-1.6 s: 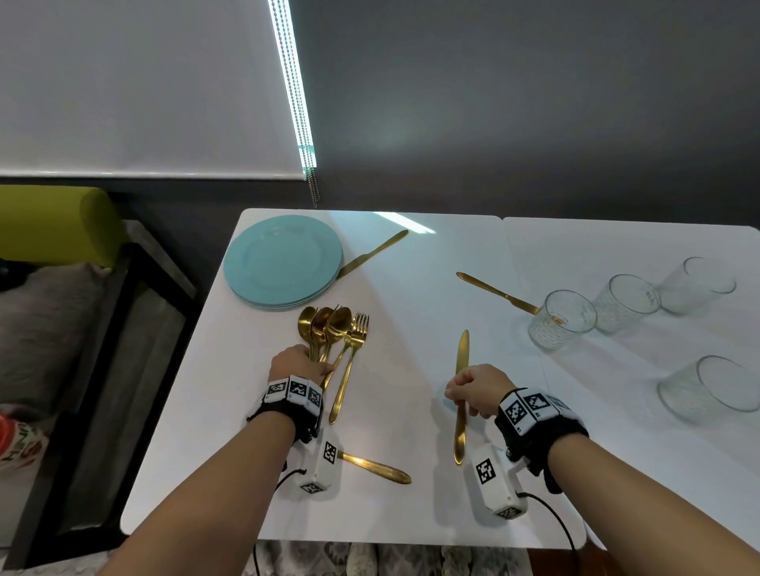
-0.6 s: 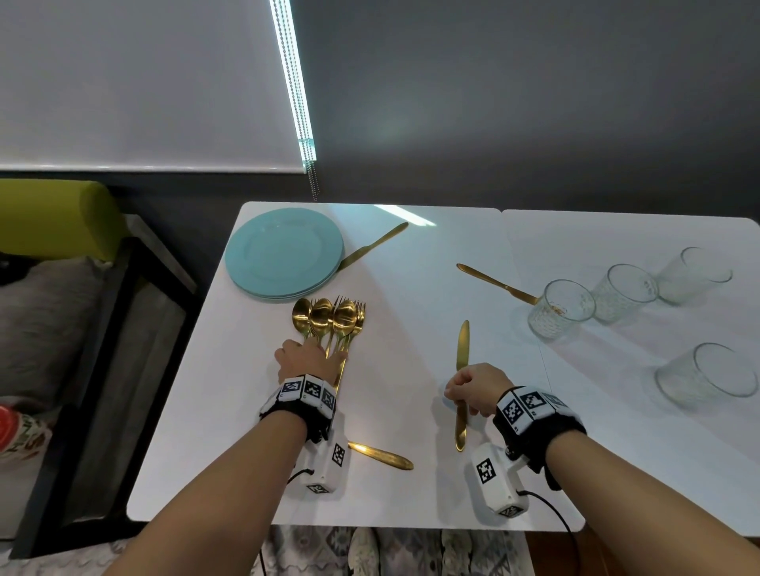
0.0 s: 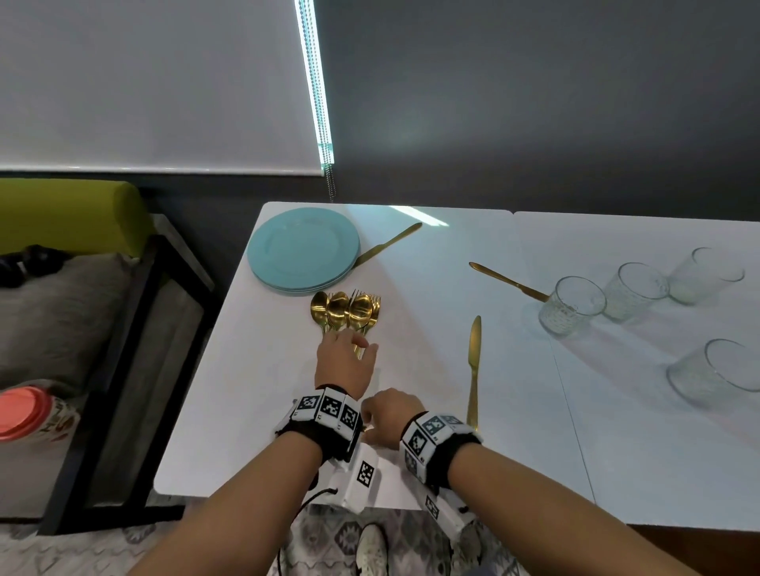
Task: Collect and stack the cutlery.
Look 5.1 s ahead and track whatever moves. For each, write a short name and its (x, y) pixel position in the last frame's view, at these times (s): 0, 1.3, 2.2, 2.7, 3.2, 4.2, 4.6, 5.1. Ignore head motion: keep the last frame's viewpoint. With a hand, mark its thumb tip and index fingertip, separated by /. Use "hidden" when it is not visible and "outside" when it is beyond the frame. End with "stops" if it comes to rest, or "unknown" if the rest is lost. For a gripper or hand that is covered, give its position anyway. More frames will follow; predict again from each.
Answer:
gold knife: hidden (458, 360) (434, 360) (441, 341) (434, 302) (425, 275) (419, 280) (429, 280)
gold knife: (474, 373) (474, 373) (477, 378) (457, 340) (440, 298) (428, 268) (422, 273) (435, 274)
gold knife: (519, 286) (519, 286) (519, 286) (519, 286) (519, 286) (481, 305) (465, 304) (446, 276)
left hand: (371, 339)/(364, 340) (474, 378)/(465, 369) (437, 362)/(441, 369) (451, 337)/(452, 354) (443, 305)/(447, 313) (428, 273)/(432, 281) (424, 277)/(426, 288) (431, 283)/(442, 290)
right hand: (363, 433)/(368, 417) (463, 368)/(466, 375) (480, 393)/(495, 395) (461, 357)/(458, 364) (463, 309)/(463, 318) (468, 296)/(461, 297) (463, 297)/(455, 303) (448, 277)/(444, 289)

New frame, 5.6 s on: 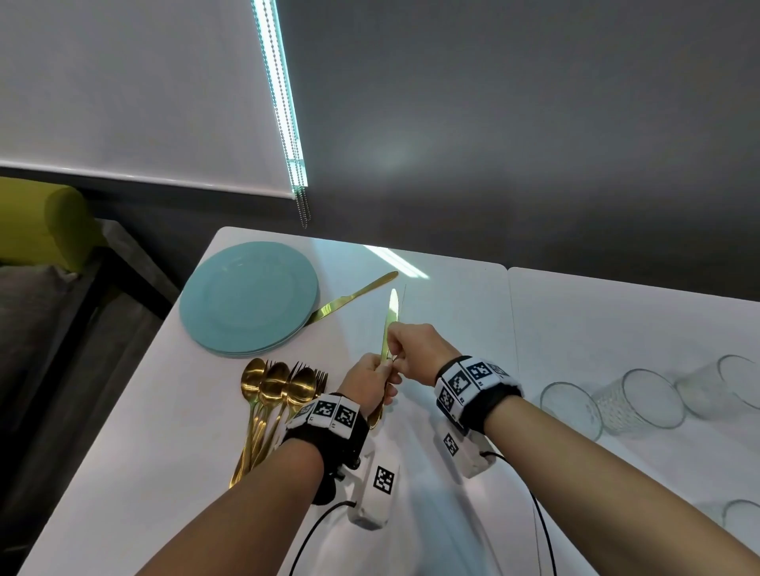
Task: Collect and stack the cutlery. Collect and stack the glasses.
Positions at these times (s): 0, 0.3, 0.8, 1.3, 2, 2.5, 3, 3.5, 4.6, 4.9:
gold knife: (385, 352) (361, 338) (324, 328) (338, 338) (373, 407) (335, 434) (329, 435) (328, 431) (314, 442) (314, 442)
gold knife: (386, 350) (362, 337) (326, 328) (340, 337) (375, 407) (337, 434) (331, 435) (331, 431) (317, 443) (317, 443)
gold knife: (387, 348) (372, 341) (331, 324) (345, 335) (375, 411) (336, 436) (332, 437) (332, 433) (320, 444) (320, 444)
gold knife: (351, 297) (351, 297) (352, 298) (403, 329) (384, 414) (338, 435) (333, 436) (333, 433) (322, 445) (322, 445)
left hand: (388, 358)/(396, 368) (370, 344)/(372, 343) (328, 329)/(333, 337) (343, 338)/(349, 346) (382, 419)/(384, 423) (329, 457)/(322, 446) (320, 464)/(315, 447) (312, 450)/(304, 434) (634, 498)/(627, 488) (648, 499)/(637, 487)
right hand: (398, 358)/(396, 353) (402, 335)/(400, 330) (381, 308)/(359, 296) (410, 328)/(410, 331) (382, 422)/(386, 429) (395, 460)/(390, 464) (444, 497)/(442, 501) (476, 533)/(476, 536) outside (700, 566)/(753, 522)

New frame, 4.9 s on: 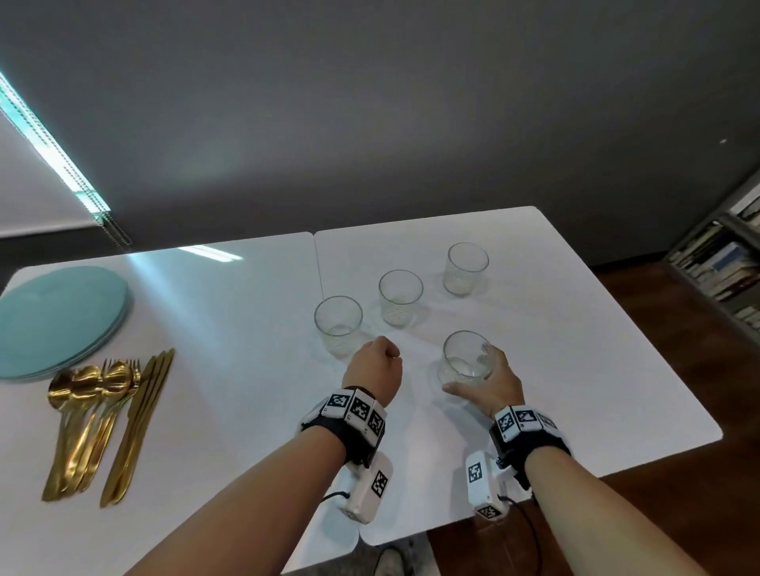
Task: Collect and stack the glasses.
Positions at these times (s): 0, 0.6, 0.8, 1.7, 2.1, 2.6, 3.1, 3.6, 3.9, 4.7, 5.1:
clear textured glass: (340, 324) (340, 324) (340, 324) (260, 293) (170, 281) (163, 277) (163, 266) stops
clear textured glass: (467, 360) (452, 347) (448, 348) (348, 322) (256, 297) (225, 278) (219, 262) (209, 254) stops
left hand: (394, 353)/(393, 350) (349, 362)/(315, 352) (353, 349)/(300, 327) (279, 313)/(250, 292) (195, 294)/(162, 284) (188, 288)/(157, 281) (186, 280)/(159, 269) (185, 274)/(152, 264) (186, 276)/(134, 274) (336, 296)/(319, 272) (409, 326)/(371, 291)
right hand: (446, 388)/(482, 348) (434, 372)/(463, 340) (429, 374)/(459, 339) (332, 350)/(364, 313) (243, 321)/(275, 290) (212, 301)/(245, 274) (202, 286)/(239, 258) (197, 276)/(230, 252) (202, 284)/(238, 250) (389, 262)/(400, 251) (471, 291)/(505, 278)

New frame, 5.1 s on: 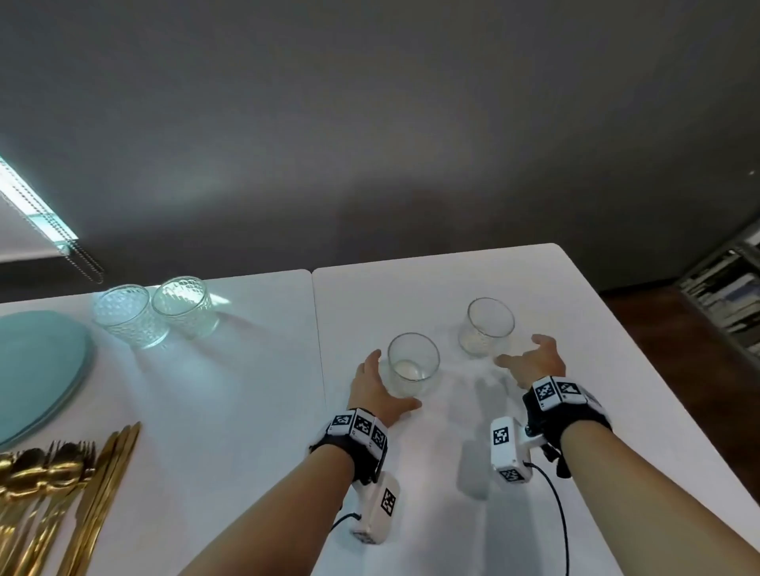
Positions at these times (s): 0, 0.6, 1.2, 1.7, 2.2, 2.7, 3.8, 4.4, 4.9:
clear textured glass: (412, 362) (405, 359) (282, 344) (133, 348) (117, 357) stops
clear textured glass: (486, 327) (484, 325) (434, 324) (283, 342) (208, 345) (186, 352) (178, 354) stops
turquoise plate: (21, 374) (21, 374) (21, 374) (21, 374) (21, 374) (21, 374) (21, 374) (21, 374) (6, 383)
left hand: (420, 401)/(376, 351) (423, 386)/(386, 348) (306, 371)/(269, 334) (161, 370)/(118, 339) (148, 377)/(108, 351) (148, 375)/(109, 351) (120, 389)/(83, 363) outside outside
right hand: (492, 357)/(530, 339) (464, 346)/(505, 317) (414, 344)/(445, 319) (262, 371)/(299, 334) (186, 376)/(228, 337) (166, 385)/(208, 340) (192, 393)/(236, 339) (205, 398)/(239, 352) (198, 397)/(234, 361)

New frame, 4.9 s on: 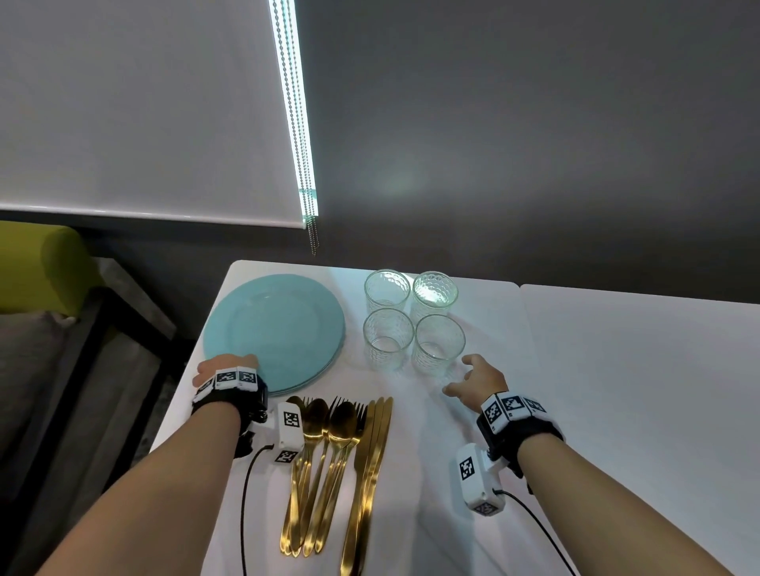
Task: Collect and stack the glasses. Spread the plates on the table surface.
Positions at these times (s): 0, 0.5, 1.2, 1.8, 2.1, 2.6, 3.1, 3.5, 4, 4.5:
turquoise plate: (274, 333) (278, 321) (358, 232) (685, 354) (754, 376) outside outside outside outside outside
turquoise plate: hidden hidden hidden hidden hidden (639, 346) (606, 345) (605, 347) (613, 352) (621, 356)
left hand: (252, 372)/(240, 350) (252, 341)/(210, 348) (324, 253)/(278, 228) (667, 359)/(641, 336) (745, 350)/(711, 354) (695, 326)/(662, 347) (650, 325)/(610, 346) (641, 326)/(607, 342) (654, 326)/(621, 346) (657, 329)/(636, 348)
right hand: (445, 388)/(466, 360) (452, 393)/(467, 361) (536, 337)/(524, 352) outside outside outside outside outside outside outside

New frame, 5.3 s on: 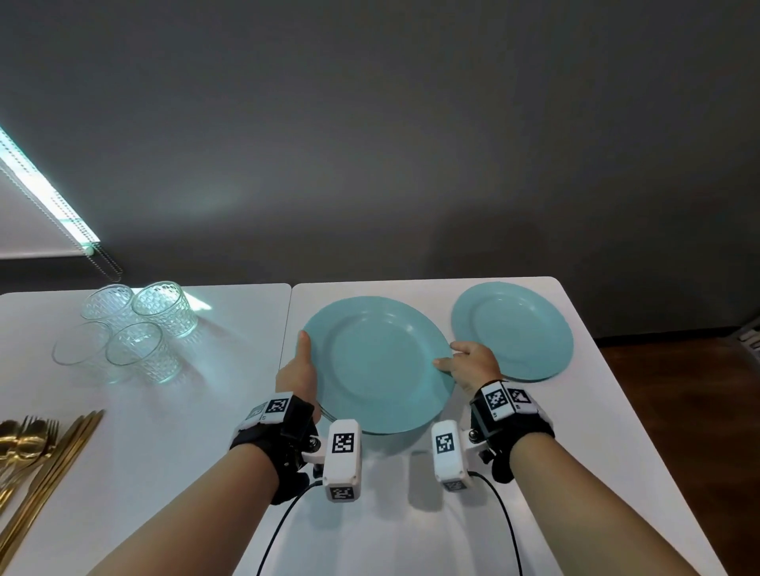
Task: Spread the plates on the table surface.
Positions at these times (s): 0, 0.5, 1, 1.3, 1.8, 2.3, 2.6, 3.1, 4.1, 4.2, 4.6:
turquoise plate: (378, 363) (390, 334) (382, 342) (359, 342) (345, 334) (332, 333) stops
turquoise plate: hidden (296, 358) (236, 352) (243, 359) (243, 366) (266, 378) (284, 412) (404, 491) (598, 565) (597, 566) (605, 566)
turquoise plate: hidden hidden hidden hidden hidden hidden hidden (292, 472) (390, 497) (389, 498) (404, 503)
left hand: (309, 327)/(323, 354) (231, 339)/(247, 363) (151, 343)/(173, 363) (158, 349)/(180, 368) (158, 355)/(182, 374) (187, 360)/(207, 378) (214, 371)/(229, 392) (239, 409)/(267, 432) (302, 441)/(324, 460) (303, 441)/(325, 462) (318, 444)/(335, 463)
right hand: (436, 363)/(452, 347) (440, 344)/(436, 330) (410, 363)/(408, 357) (372, 372)/(377, 371) (353, 368)/(363, 368) (355, 370)/(351, 388) (345, 442)/(353, 434) (456, 569)/(465, 544) outside outside outside

